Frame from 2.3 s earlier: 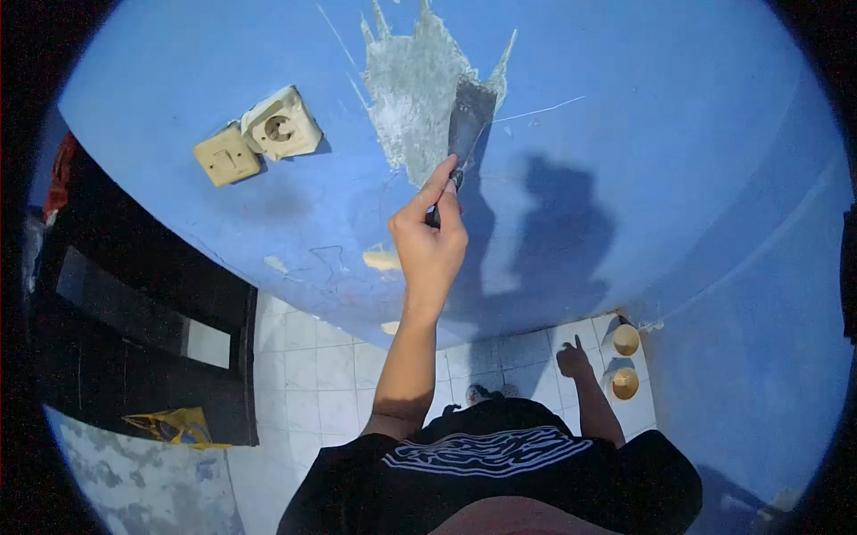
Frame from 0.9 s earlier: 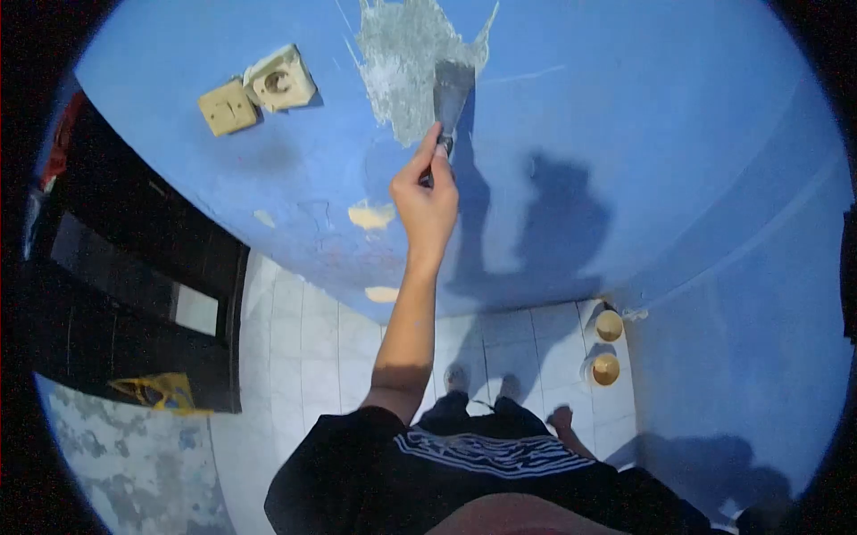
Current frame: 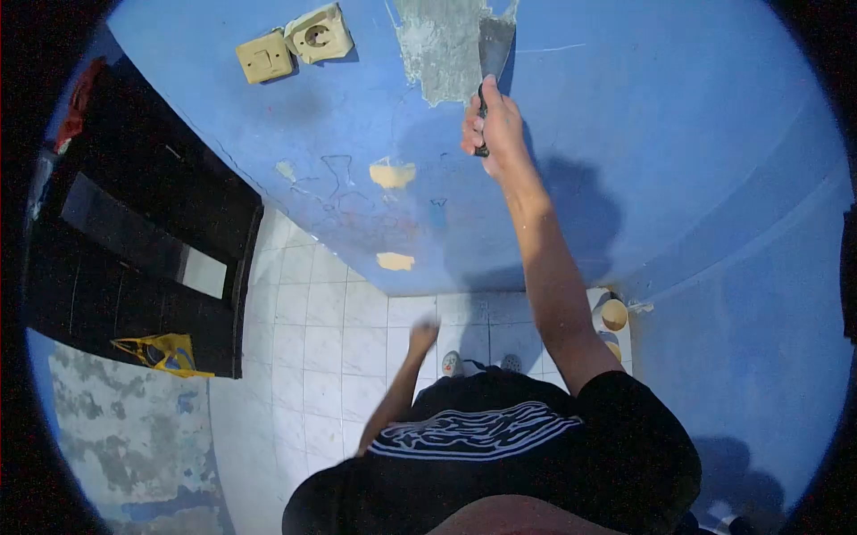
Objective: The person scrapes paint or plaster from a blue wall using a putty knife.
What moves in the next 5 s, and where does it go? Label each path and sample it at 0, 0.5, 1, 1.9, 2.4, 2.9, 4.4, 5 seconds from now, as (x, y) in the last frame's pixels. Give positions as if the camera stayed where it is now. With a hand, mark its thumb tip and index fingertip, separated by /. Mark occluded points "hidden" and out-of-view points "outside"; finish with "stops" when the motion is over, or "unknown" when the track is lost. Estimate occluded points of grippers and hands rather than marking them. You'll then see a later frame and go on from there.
metal putty knife with black handle: (490, 79) (500, 73) (491, 83) (489, 93) (491, 126) (501, 89) (491, 89) (495, 74)
left hand: (441, 288)/(435, 285) (429, 361)/(427, 359) (425, 366)/(423, 365) (424, 400)/(423, 400) (421, 402)/(420, 403) (425, 408)/(425, 410) (421, 393)/(421, 397) (413, 393)/(413, 398)
right hand: (490, 79)/(475, 105) (498, 76)/(488, 104) (490, 86)/(478, 117) (488, 90)/(478, 120) (494, 132)/(483, 162) (500, 92)/(487, 121) (490, 88)/(479, 122) (483, 37)/(481, 60)

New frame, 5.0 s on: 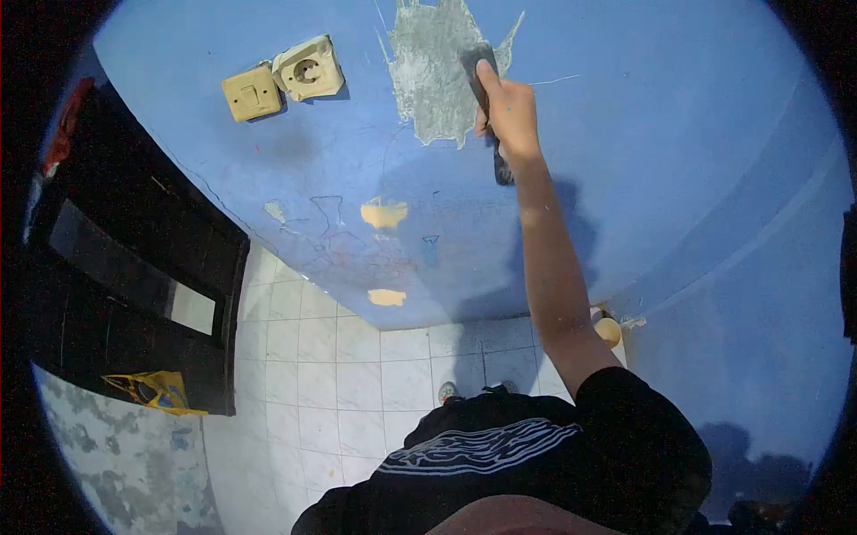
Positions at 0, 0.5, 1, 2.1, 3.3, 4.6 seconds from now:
metal putty knife with black handle: (491, 112) (486, 113) (496, 125) (503, 135) (486, 131) (492, 123)
left hand: (414, 428)/(414, 433) (407, 430)/(407, 436) (414, 358)/(400, 371) (398, 410)/(449, 395) (335, 428)/(432, 367) (330, 398)/(321, 347)
right hand: (479, 73)/(477, 97) (488, 62)/(482, 87) (498, 67)/(495, 90) (499, 83)/(498, 105) (487, 72)/(485, 94) (495, 69)/(495, 92)

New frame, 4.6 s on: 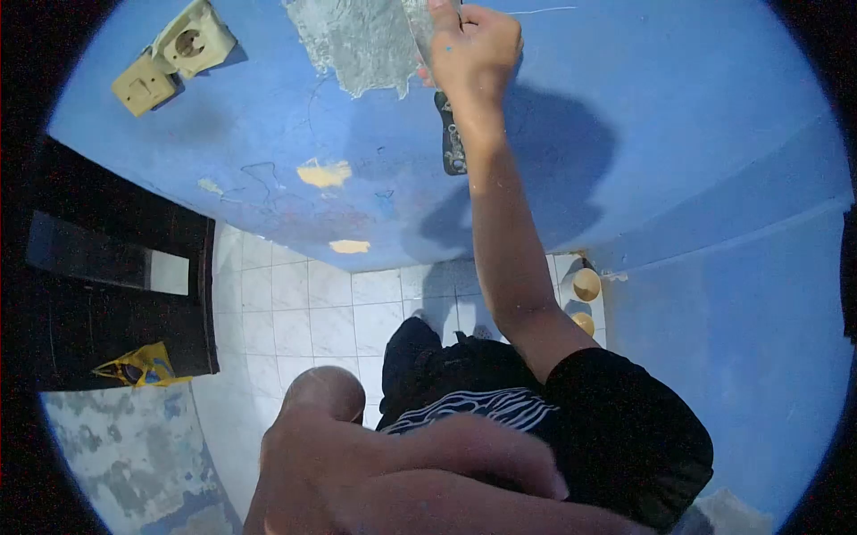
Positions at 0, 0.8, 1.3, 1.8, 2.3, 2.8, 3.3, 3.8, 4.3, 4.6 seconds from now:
metal putty knife with black handle: (437, 70) (420, 73) (426, 73) (427, 69) (423, 55) (412, 62) (419, 52) (401, 70) (422, 54) (429, 55)
left hand: (220, 513)/(191, 490) outside/(342, 521) unknown
right hand: outside/(444, 26) outside/(424, 33) outside/(379, 15) outside/(431, 5) outside/(423, 5) outside/(418, 14) outside/(443, 21) outside/(428, 36) outside/(437, 22) outside/(450, 25)

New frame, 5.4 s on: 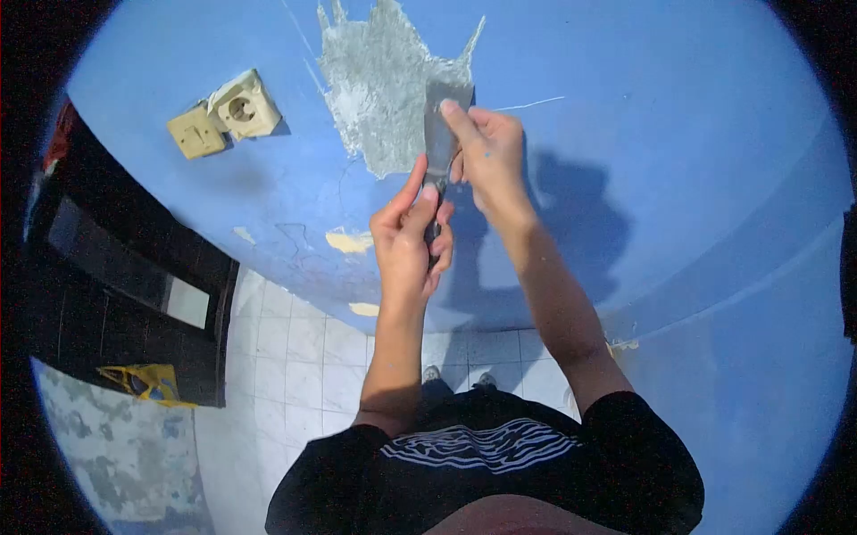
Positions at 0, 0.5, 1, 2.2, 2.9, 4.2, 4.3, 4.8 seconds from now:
metal putty knife with black handle: (438, 165) (442, 155) (430, 147) (433, 157) (401, 162) (432, 157) (442, 149) (435, 152)
left hand: (431, 187)/(422, 155) (434, 176)/(426, 144) (421, 171)/(417, 141) (427, 205)/(413, 167) (391, 190)/(389, 167) (415, 184)/(417, 156) (420, 176)/(420, 146) (419, 175)/(422, 148)
right hand: (446, 102)/(449, 139) (449, 88)/(448, 117) (434, 104)/(437, 127) (449, 95)/(447, 127) (425, 94)/(424, 121) (459, 89)/(451, 112) (465, 82)/(459, 119) (464, 82)/(463, 120)

